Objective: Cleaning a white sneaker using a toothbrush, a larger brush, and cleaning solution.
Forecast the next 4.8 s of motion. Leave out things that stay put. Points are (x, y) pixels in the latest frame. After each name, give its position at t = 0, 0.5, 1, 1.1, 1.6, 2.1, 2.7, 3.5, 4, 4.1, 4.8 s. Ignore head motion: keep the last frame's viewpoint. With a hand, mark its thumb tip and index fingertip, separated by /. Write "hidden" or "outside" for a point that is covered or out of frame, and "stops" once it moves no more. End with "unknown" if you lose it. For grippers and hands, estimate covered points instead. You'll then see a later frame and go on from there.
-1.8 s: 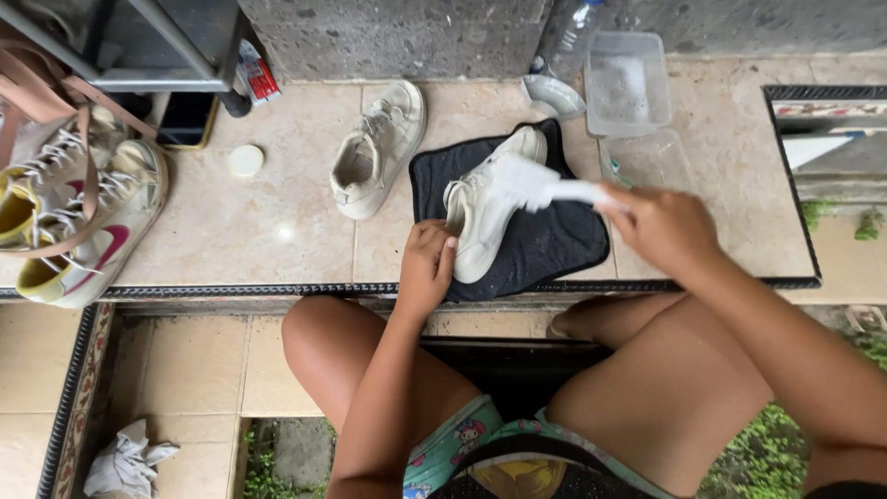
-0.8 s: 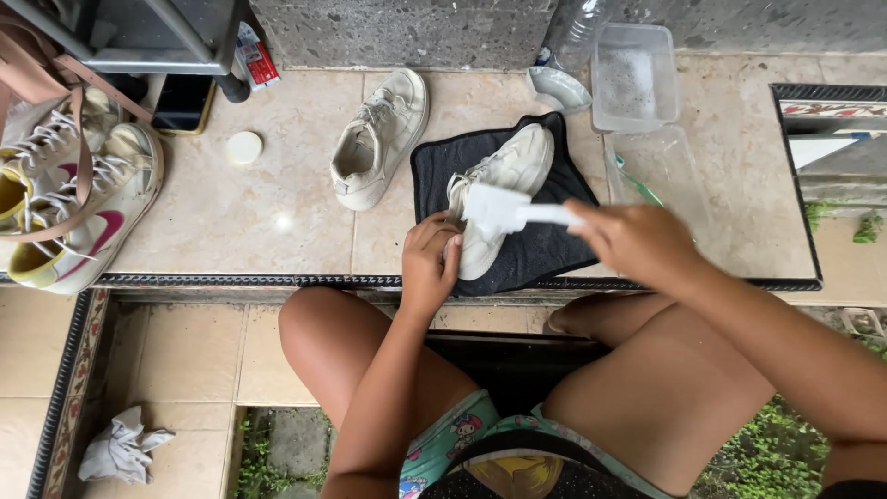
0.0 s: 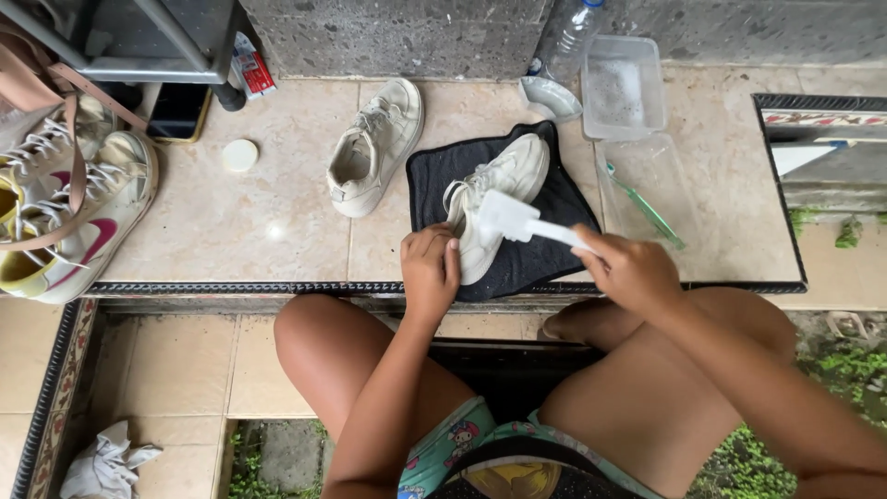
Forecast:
white sneaker: (493, 197) (488, 206) (488, 203) (500, 206) (509, 217) (508, 222) (506, 201) (519, 226) (517, 231) (516, 234) (507, 247)
large white scrub brush: (538, 229) (568, 184) (668, 96) (668, 92) (642, 106) (641, 110) (636, 97) (630, 114) stops
left hand: (452, 238)/(458, 249) (441, 235)/(452, 245) (441, 241)/(451, 244) (459, 246)/(467, 252) (473, 259)/(479, 239) (456, 269)/(469, 267) (458, 233)/(448, 218) (477, 280)/(462, 275) (478, 281)/(460, 282) stops
right hand: (582, 253)/(571, 229) (602, 226)/(600, 201) (697, 129)/(700, 104) (696, 119)/(699, 90) (666, 119)/(659, 100) (667, 123)/(659, 107) (662, 116)/(656, 94) (652, 144)/(654, 117) (629, 173)/(625, 157) (567, 218)/(563, 210) (518, 223)/(518, 227)

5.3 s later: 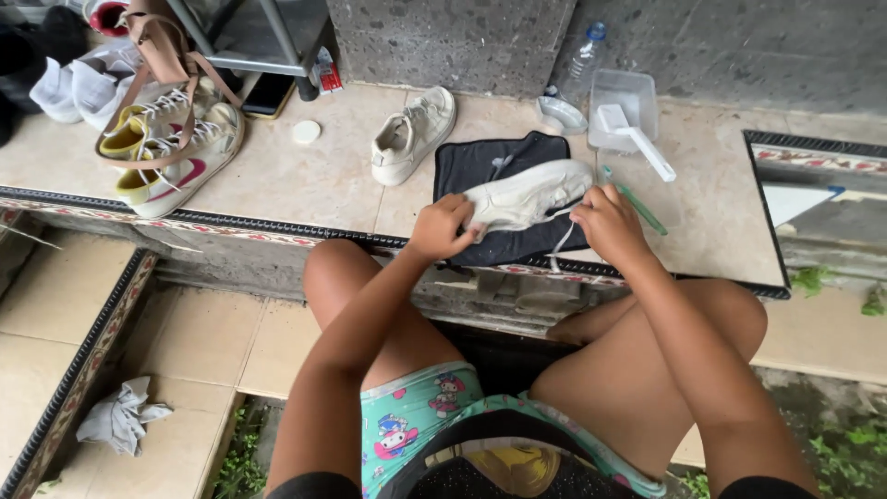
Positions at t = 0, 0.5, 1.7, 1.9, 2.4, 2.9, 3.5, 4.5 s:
white sneaker: (528, 195) (521, 195) (521, 195) (520, 197) (515, 183) (498, 200) (483, 196) (481, 194)
large white scrub brush: (632, 133) (632, 133) (629, 128) (630, 132) (625, 122) (637, 119) (674, 69) (648, 98)
left hand: (483, 227)/(465, 222) (458, 141)/(444, 143) (510, 243)/(510, 237) (496, 228)/(498, 225) (491, 193)/(495, 201) (486, 149)/(489, 155) (459, 159)/(467, 156) (451, 158)/(450, 148)
right hand: (574, 220)/(579, 221) (570, 214)/(573, 213) (646, 165)/(648, 142) (652, 151)/(654, 140) (642, 142)/(639, 128) (654, 134)/(652, 122) (692, 101)/(695, 82) (668, 115)/(667, 100)

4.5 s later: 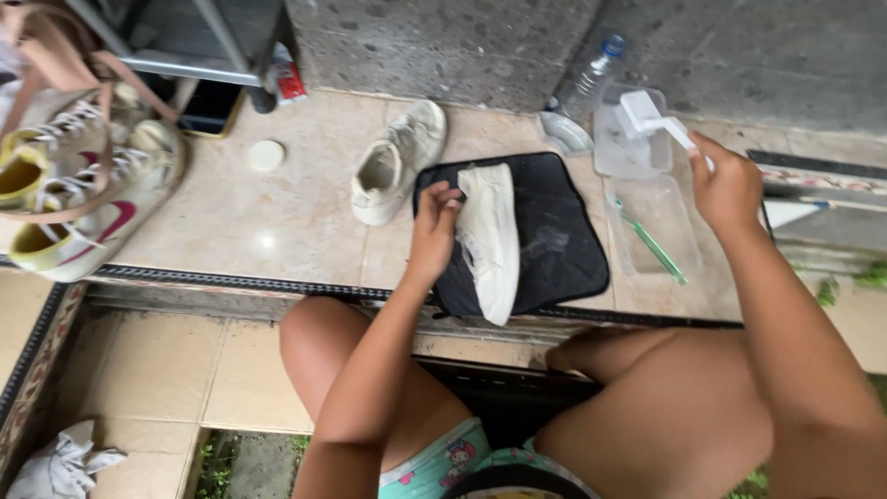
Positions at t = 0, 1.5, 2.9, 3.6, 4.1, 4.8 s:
white sneaker: (486, 241) (491, 243) (492, 240) (519, 243) (507, 242) (510, 243)
large white scrub brush: (665, 123) (661, 147) (692, 129) (600, 210) (590, 215) (592, 206)
left hand: (451, 202)/(448, 185) (455, 207)/(458, 198) (466, 218)/(459, 194) (493, 213)/(497, 203) (484, 214)/(486, 197) (483, 215)/(488, 201)
right hand: (693, 151)/(691, 133) (681, 160)/(672, 148) (713, 149)/(718, 141) (643, 233)/(628, 212) (644, 235)/(620, 219) (643, 231)/(628, 212)

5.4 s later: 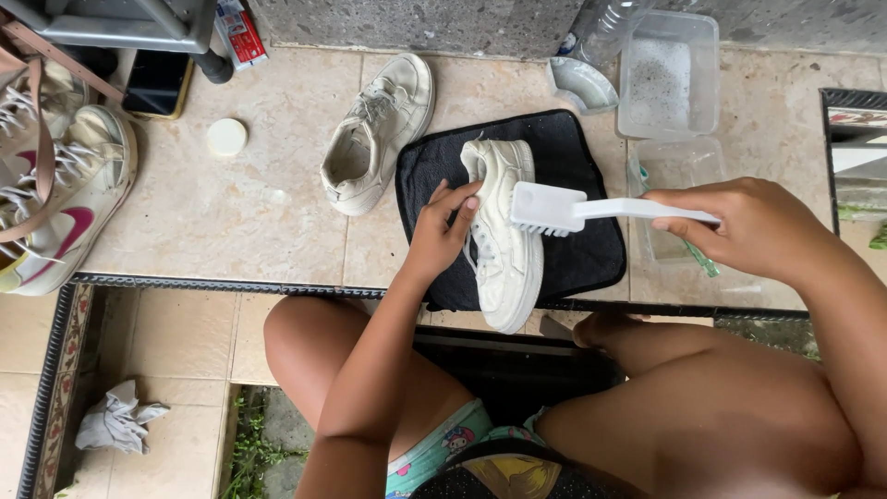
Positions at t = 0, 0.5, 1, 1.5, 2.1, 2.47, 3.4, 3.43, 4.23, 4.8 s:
large white scrub brush: (596, 209) (594, 198) (595, 182) (581, 188) (590, 187) (577, 202) (564, 216) (564, 213) (583, 162) (563, 129)
left hand: (476, 204)/(483, 182) (473, 207)/(487, 185) (480, 213)/(494, 199) (476, 222)/(498, 197) (467, 220)/(497, 191) (466, 218)/(494, 192) (433, 197)/(484, 178) (432, 196)/(483, 178) (439, 190)/(485, 182) (442, 188)/(487, 189)
right hand: (668, 227)/(647, 203) (665, 215)/(644, 192) (641, 189)/(643, 168) (631, 191)/(622, 173) (636, 197)/(634, 175) (622, 203)/(621, 191) (596, 214)/(615, 206) (597, 210)/(617, 202) (620, 161)/(630, 152) (607, 144)/(592, 124)

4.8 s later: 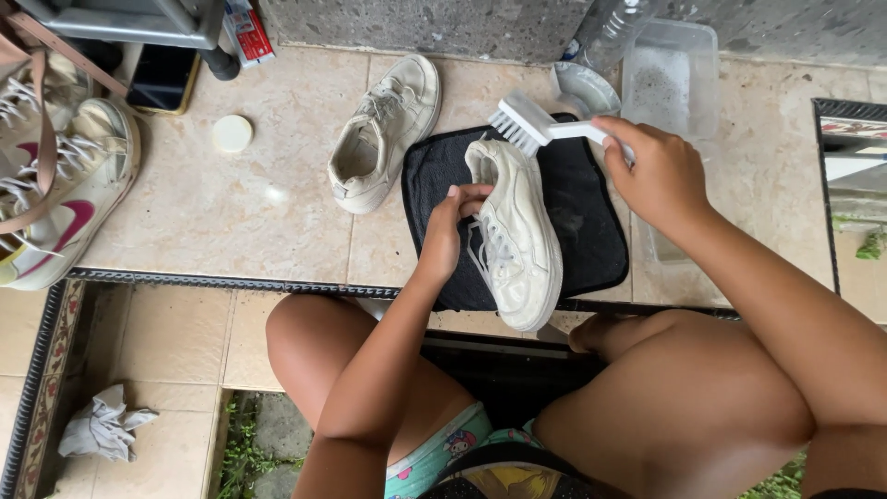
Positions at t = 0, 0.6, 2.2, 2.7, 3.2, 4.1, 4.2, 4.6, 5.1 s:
white sneaker: (516, 234) (504, 234) (488, 233) (486, 235) (531, 235) (542, 229) (542, 229) (569, 208) (547, 202)
large white scrub brush: (568, 130) (592, 188) (725, 95) (694, 109) stops
black cloth with yellow underside: (516, 212) (516, 212) (516, 212) (516, 212) (516, 212) (517, 214) (518, 215) (514, 219) (528, 225)
left hand: (449, 186)/(492, 188) (456, 190)/(487, 191) (407, 182)/(440, 166) (415, 191)/(438, 170) (471, 215)/(489, 185) (430, 225)/(421, 229) (436, 227)/(425, 220) (427, 223)/(428, 193) (438, 222)/(453, 183)
right hand: (610, 145)/(595, 126) (656, 218)/(629, 184) (679, 232)/(679, 183) (720, 130)/(739, 99) (666, 164)/(673, 130) (555, 194)/(560, 193) (527, 203)/(548, 193) (565, 179)/(597, 194) (528, 152)/(523, 156)

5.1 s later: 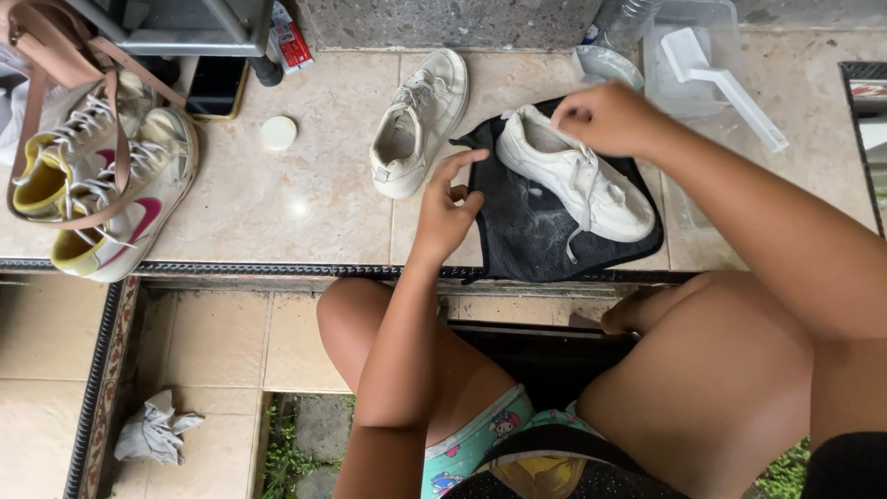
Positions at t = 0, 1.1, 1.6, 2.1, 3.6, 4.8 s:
white sneaker: (577, 176) (545, 189) (545, 189) (546, 204) (551, 211) (563, 198)
black cloth with yellow underside: (560, 195) (558, 190) (555, 190) (541, 205) stops
left hand: (475, 195)/(488, 154) (466, 187)/(476, 160) (485, 173)/(477, 147) (539, 198)/(528, 160) (483, 242)/(493, 214) (570, 303)/(562, 285)
right hand: (557, 123)/(552, 129) (610, 194)/(623, 167) (608, 204)/(607, 198) (573, 215)/(565, 197) (608, 265)/(599, 233) (582, 305)/(577, 290)

